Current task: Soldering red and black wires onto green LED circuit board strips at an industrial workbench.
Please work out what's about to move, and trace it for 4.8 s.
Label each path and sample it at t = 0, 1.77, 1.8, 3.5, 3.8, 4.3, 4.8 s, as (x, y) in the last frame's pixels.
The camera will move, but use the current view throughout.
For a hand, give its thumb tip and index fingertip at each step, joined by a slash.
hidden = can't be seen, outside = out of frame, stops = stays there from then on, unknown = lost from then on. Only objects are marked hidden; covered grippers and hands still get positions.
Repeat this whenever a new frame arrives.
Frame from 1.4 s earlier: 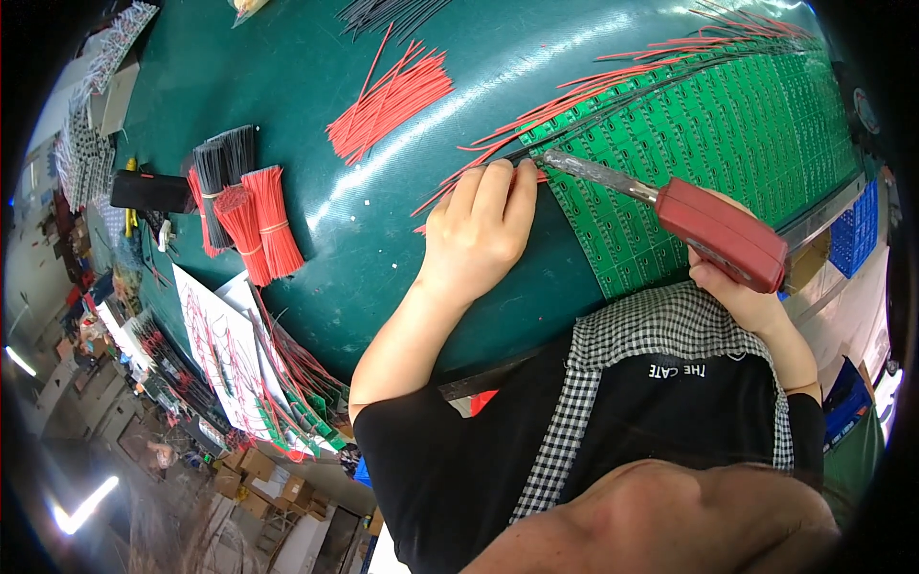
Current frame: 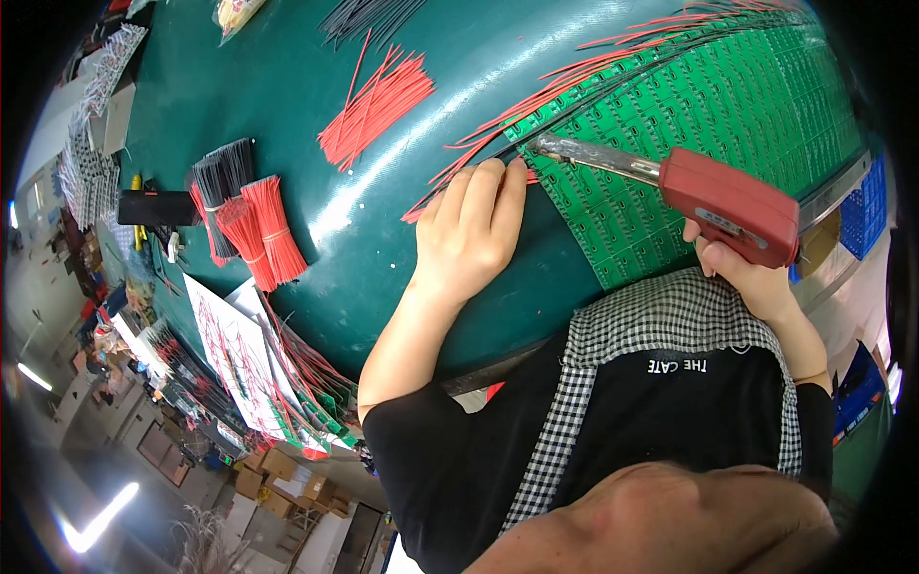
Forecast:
red soldering gun: (712, 198) (744, 213) (744, 214) (721, 202) (741, 192) (728, 194) (719, 198)
small bunch of red wires: (471, 195) (469, 194) (469, 194) hidden (502, 200) (498, 168) (499, 174)
right hand: (701, 251)/(689, 203) (727, 266)/(717, 211) (727, 264)/(718, 209) (711, 248)/(701, 202) (729, 241)/(723, 196) (721, 240)/(711, 197) (707, 250)/(714, 204)

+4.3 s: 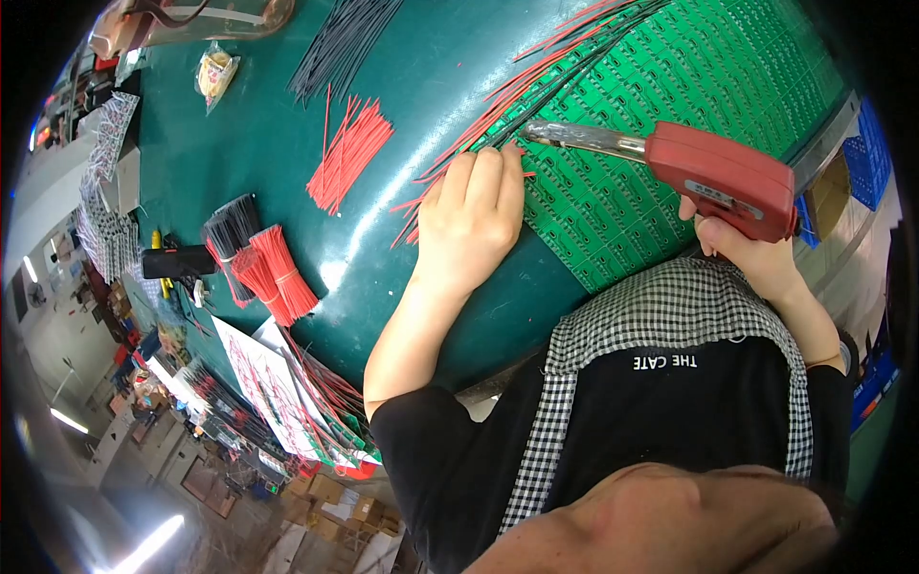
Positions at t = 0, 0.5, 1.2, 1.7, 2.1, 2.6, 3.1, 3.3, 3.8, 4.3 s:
red soldering gun: (702, 171) (694, 178) (726, 167) (711, 165) (703, 164) (740, 153) (700, 163) (702, 164) (719, 164) (746, 165)
small bunch of red wires: (467, 191) (467, 196) (465, 192) (477, 172) (475, 172) (470, 163) (464, 186) stops
left hand: (503, 175)/(507, 152) (505, 174)/(508, 150) (506, 175)/(509, 146) (513, 162)/(528, 128) (513, 160)/(524, 125) (508, 149)/(513, 123) (503, 171)/(510, 147) stops
right hand: (701, 222)/(687, 177) (689, 235)/(690, 185) (722, 218)/(707, 167) (706, 219)/(699, 183) (701, 218)/(699, 173) (734, 203)/(723, 161) (695, 216)/(689, 175) (696, 219)/(690, 178) (708, 222)/(691, 169) (739, 216)/(721, 161)

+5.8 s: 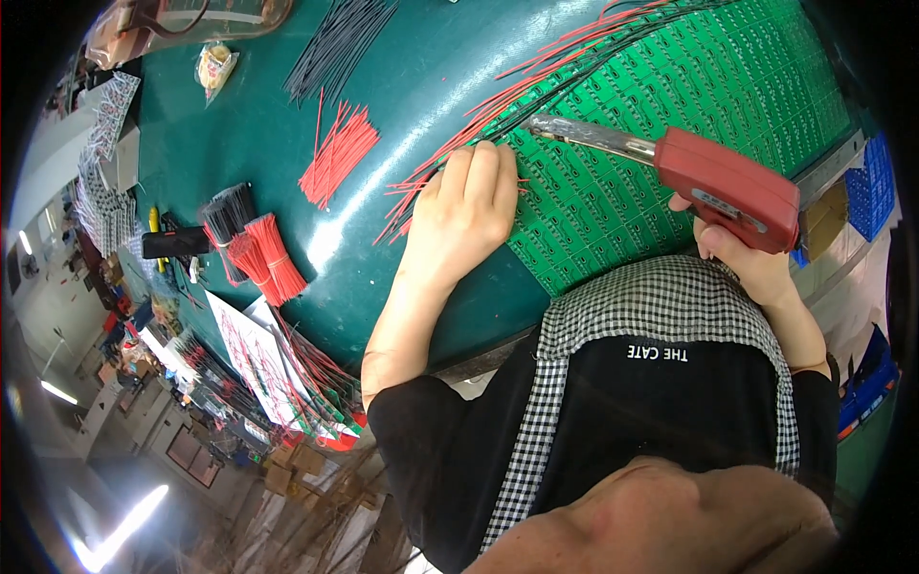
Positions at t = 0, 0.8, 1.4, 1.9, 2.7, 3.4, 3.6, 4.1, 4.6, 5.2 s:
red soldering gun: (711, 179) (689, 180) (697, 177) (728, 191) (746, 169) (705, 162) (705, 163) (727, 167) (730, 160) (721, 163)
small bunch of red wires: (455, 184) (467, 165) (470, 161) (473, 157) (469, 151) (468, 147) (472, 146) (475, 142) stops
left hand: (489, 174)/(495, 148) (504, 168)/(513, 138) unknown
right hand: (701, 236)/(691, 170) (678, 233)/(678, 190) (684, 231)/(684, 185) (710, 243)/(700, 182) (732, 213)/(725, 164) (699, 210)/(690, 171) (698, 211)/(695, 175) (719, 216)/(708, 163) (719, 206)/(713, 169) (714, 207)/(711, 166)

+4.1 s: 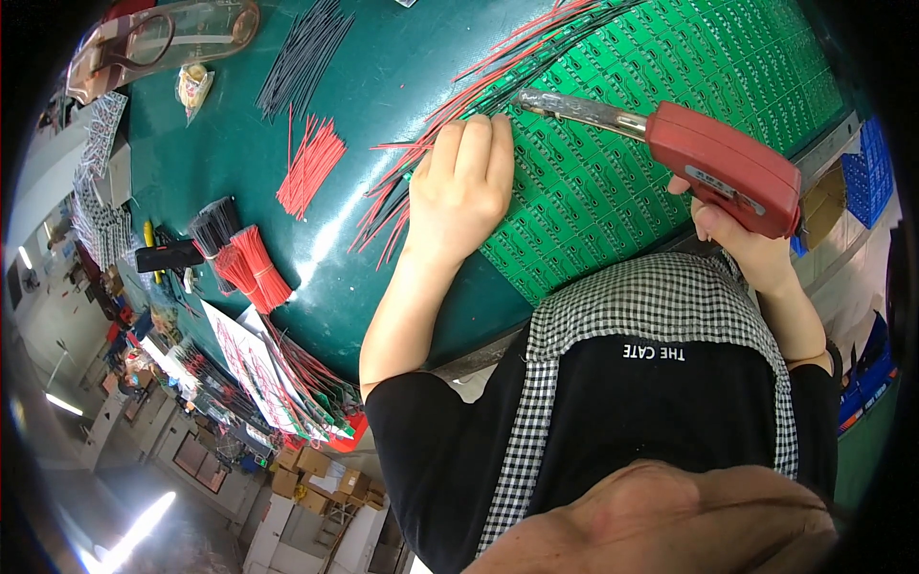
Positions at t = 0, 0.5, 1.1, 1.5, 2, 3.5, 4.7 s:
red soldering gun: (708, 159) (712, 152) (702, 155) (706, 154) (701, 151) (713, 144) (759, 163)
small bunch of red wires: (442, 148) (442, 142) (442, 142) (438, 144) (442, 140) (442, 134) (387, 150)
left hand: (493, 145)/(495, 117) (504, 135)/(511, 108) (504, 133)/(509, 106) (500, 140)/(507, 108) (501, 137)/(509, 107) (513, 119)/(523, 93) (407, 153)/(416, 130)
right hand: (700, 212)/(687, 156) (700, 201)/(694, 162) (696, 202)/(692, 158) (695, 204)/(688, 164) (694, 202)/(686, 155) (700, 194)/(701, 169) (742, 199)/(736, 156)

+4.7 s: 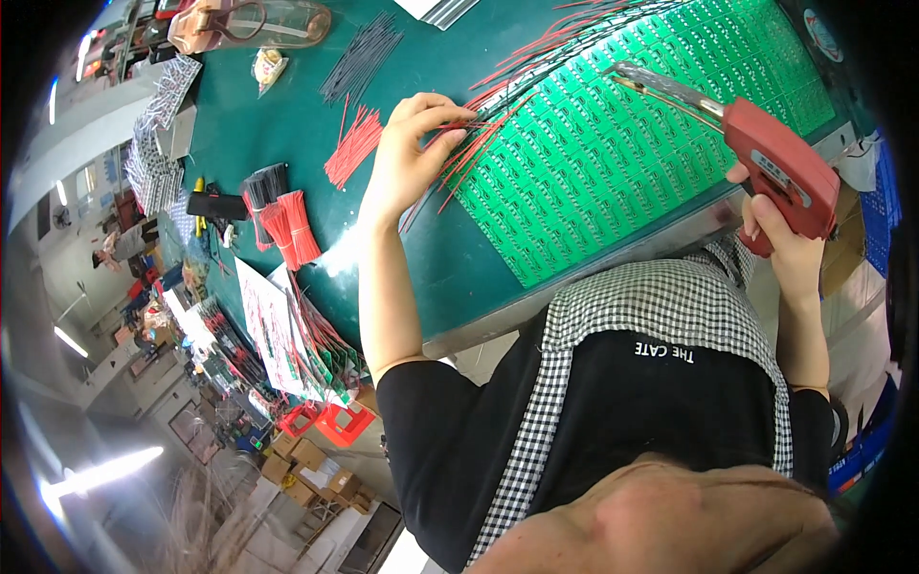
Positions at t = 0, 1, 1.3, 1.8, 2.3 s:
small bunch of red wires: (441, 131) (446, 160) (457, 166) (481, 155) hidden
left hand: (458, 136)/(469, 117) (483, 159)/(477, 156) (489, 163)/(482, 157) (512, 163)/(514, 141) (449, 121)/(451, 108)
right hand: (757, 194)/(751, 155) (742, 195)/(737, 149) (744, 196)/(737, 151) (751, 191)/(743, 141) (774, 192)/(763, 139)

